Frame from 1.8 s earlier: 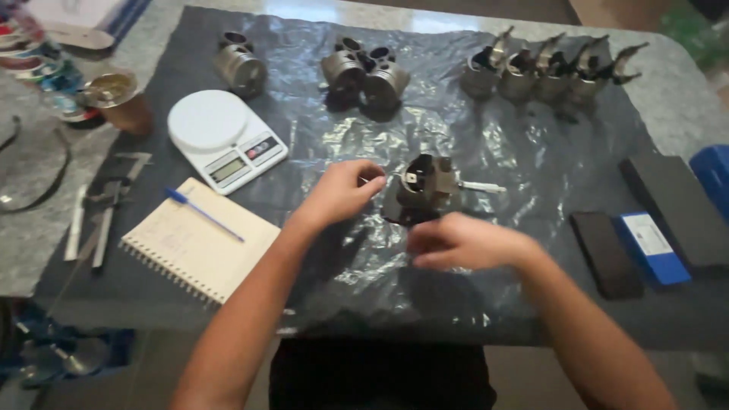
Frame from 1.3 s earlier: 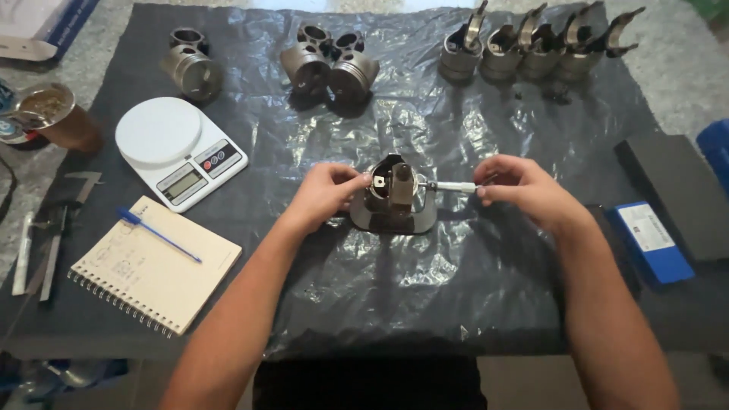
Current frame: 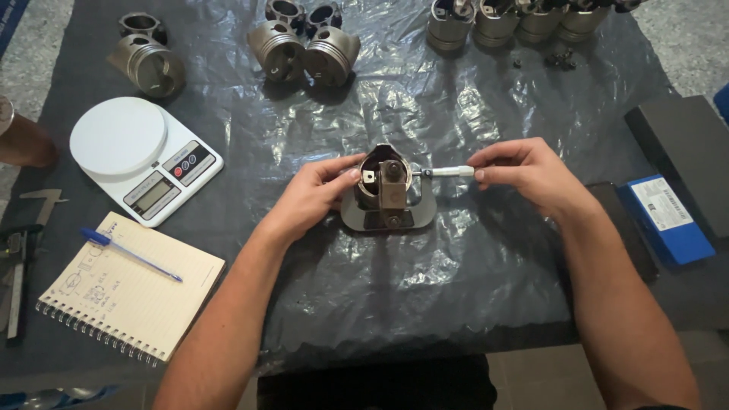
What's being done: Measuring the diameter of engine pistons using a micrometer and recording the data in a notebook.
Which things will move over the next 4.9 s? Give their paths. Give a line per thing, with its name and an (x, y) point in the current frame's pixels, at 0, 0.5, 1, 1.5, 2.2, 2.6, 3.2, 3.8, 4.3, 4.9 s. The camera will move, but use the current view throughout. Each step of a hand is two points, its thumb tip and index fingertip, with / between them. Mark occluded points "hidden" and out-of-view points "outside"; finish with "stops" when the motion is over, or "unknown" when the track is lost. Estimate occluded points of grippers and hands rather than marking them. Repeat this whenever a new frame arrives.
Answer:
left hand: (361, 173)/(364, 155) (359, 172)/(361, 155) (358, 173)/(362, 154) (358, 172)/(362, 155) (360, 172)/(364, 151) (359, 211)/(369, 149) (375, 214)/(372, 153) (381, 213)/(371, 154) (380, 212)/(370, 152) (363, 175)/(358, 173)
right hand: (474, 181)/(469, 162) (473, 186)/(468, 166) (476, 186)/(469, 167) (476, 181)/(471, 164) (478, 179)/(467, 169) (479, 178)/(468, 168) (480, 180)/(469, 171) (479, 182)/(471, 169) (479, 184)/(472, 168) (461, 178)/(455, 174)

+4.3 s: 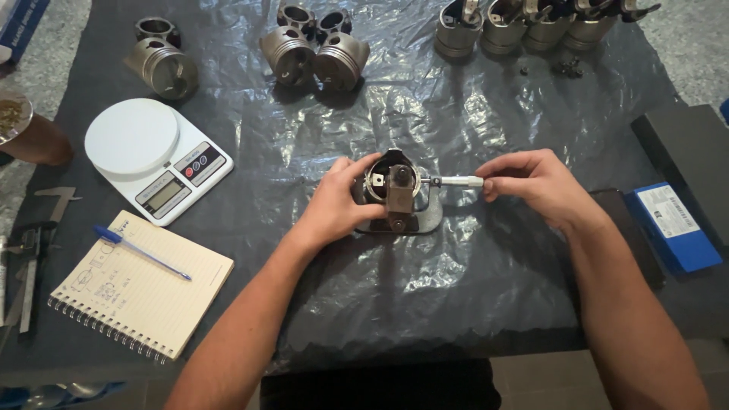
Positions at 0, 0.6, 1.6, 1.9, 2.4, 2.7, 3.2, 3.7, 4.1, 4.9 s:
left hand: (388, 216)/(379, 156) (371, 178)/(366, 177) (369, 176)/(366, 183) (364, 176)/(362, 187) (367, 175)/(364, 186) stops
right hand: (486, 190)/(480, 173) (469, 183)/(462, 179) (468, 185)/(466, 170) (469, 184)/(467, 170) (469, 186)/(467, 172) (486, 187)/(477, 169) (489, 186)/(485, 168) (489, 184)/(488, 173) (490, 178)/(491, 169) (488, 195)/(487, 175)

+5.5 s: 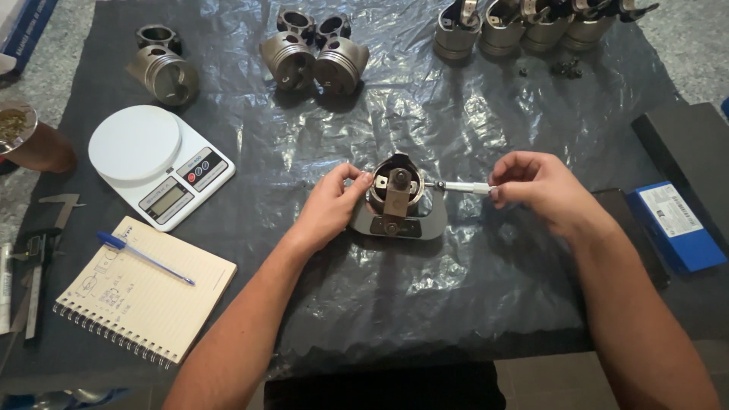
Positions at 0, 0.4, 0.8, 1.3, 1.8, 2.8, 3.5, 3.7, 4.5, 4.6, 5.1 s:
left hand: (373, 176)/(372, 186) (372, 175)/(371, 184) (372, 174)/(373, 184) (372, 174)/(372, 184) (372, 176)/(371, 184) (376, 181)/(381, 161) stops
right hand: (494, 198)/(492, 175) (494, 194)/(492, 178) (493, 192)/(492, 180) (491, 185)/(490, 178) (493, 196)/(487, 178) (491, 193)/(483, 173) (492, 192)/(477, 181) (490, 194)/(478, 181) stops

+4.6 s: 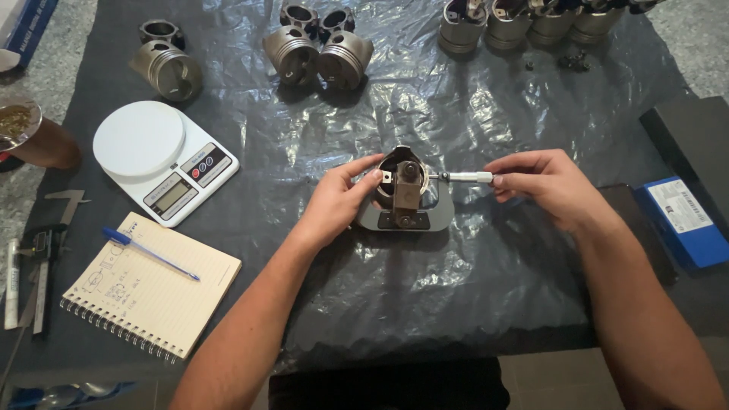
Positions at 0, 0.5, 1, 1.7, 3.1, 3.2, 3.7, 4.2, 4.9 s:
grey outside micrometer: (436, 216) (435, 217) (435, 219) (434, 219) (433, 226) (431, 230) (432, 238) (420, 240) (426, 242)
left hand: (379, 172)/(387, 156) (381, 173)/(389, 157) (380, 174)/(386, 156) (381, 173)/(386, 154) (383, 179)/(376, 189) (384, 182)/(380, 194) (372, 197)/(372, 195) (338, 175)/(335, 187) (60, 260)/(72, 253)
right hand: (494, 184)/(482, 171) (495, 182)/(485, 171) (494, 176)/(487, 169) (496, 170)/(485, 169) (482, 195)/(481, 180) (480, 203)/(479, 184) (475, 210)/(471, 192) (441, 257)/(442, 202) (178, 279)/(186, 248)

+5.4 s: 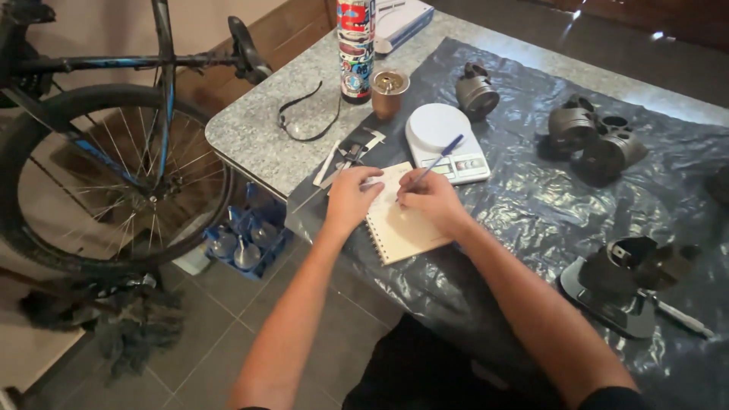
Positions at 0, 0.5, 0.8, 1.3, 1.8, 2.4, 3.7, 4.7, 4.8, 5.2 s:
blue ballpoint pen: (431, 166) (430, 172) (431, 174) (429, 174) (429, 171) (410, 175) (420, 186) stops
metal piston with connecting rod: (629, 271) (629, 271) (629, 271) (629, 271) (629, 271) (629, 271) (634, 256) (653, 262) (662, 263) (692, 258)
left hand: (382, 185)/(383, 173) (376, 183)/(374, 169) (380, 188)/(382, 181) (380, 187)/(381, 181) (380, 187)/(380, 181) (381, 181)/(380, 176) (630, 289)/(654, 220) (654, 300)/(694, 221) (665, 298)/(698, 218) (675, 288)/(691, 205)
right hand: (398, 202)/(399, 188) (399, 198)/(395, 189) (398, 199)/(396, 189) (397, 200)/(396, 190) (397, 199)/(395, 190) (401, 192)/(405, 165) (663, 289)/(687, 256) (665, 299)/(701, 235) (669, 305)/(725, 233) (677, 286)/outside

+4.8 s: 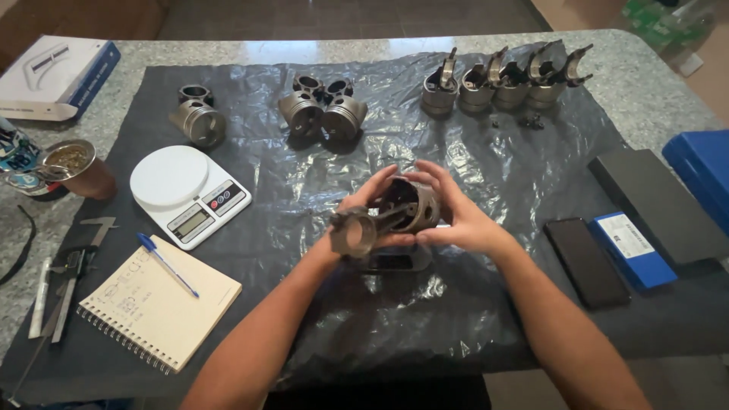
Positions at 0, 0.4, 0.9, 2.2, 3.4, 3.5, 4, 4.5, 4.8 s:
grey outside micrometer: (415, 261) (415, 261) (415, 261) (415, 261) (404, 242) (405, 242) (425, 240) (432, 221) (439, 216)
metal piston with connecting rod: (399, 211) (412, 195) (438, 175) (380, 188) (354, 163) (350, 162) (372, 169) (387, 169) (397, 179)
left hand: (410, 242)/(395, 162) (410, 231)/(384, 155) (414, 214)/(409, 187) (402, 221)/(379, 151) (377, 188)/(333, 131) (372, 186)/(328, 133) (398, 200)/(359, 137) (404, 202)/(362, 149) (404, 216)/(377, 151)
right hand: (416, 245)/(419, 163) (408, 230)/(423, 164) (420, 199)/(465, 152) (439, 212)/(435, 180) (432, 207)/(426, 203) (432, 202)/(428, 199) (470, 187)/(457, 184) (486, 172)/(471, 169) (493, 167)/(476, 165)

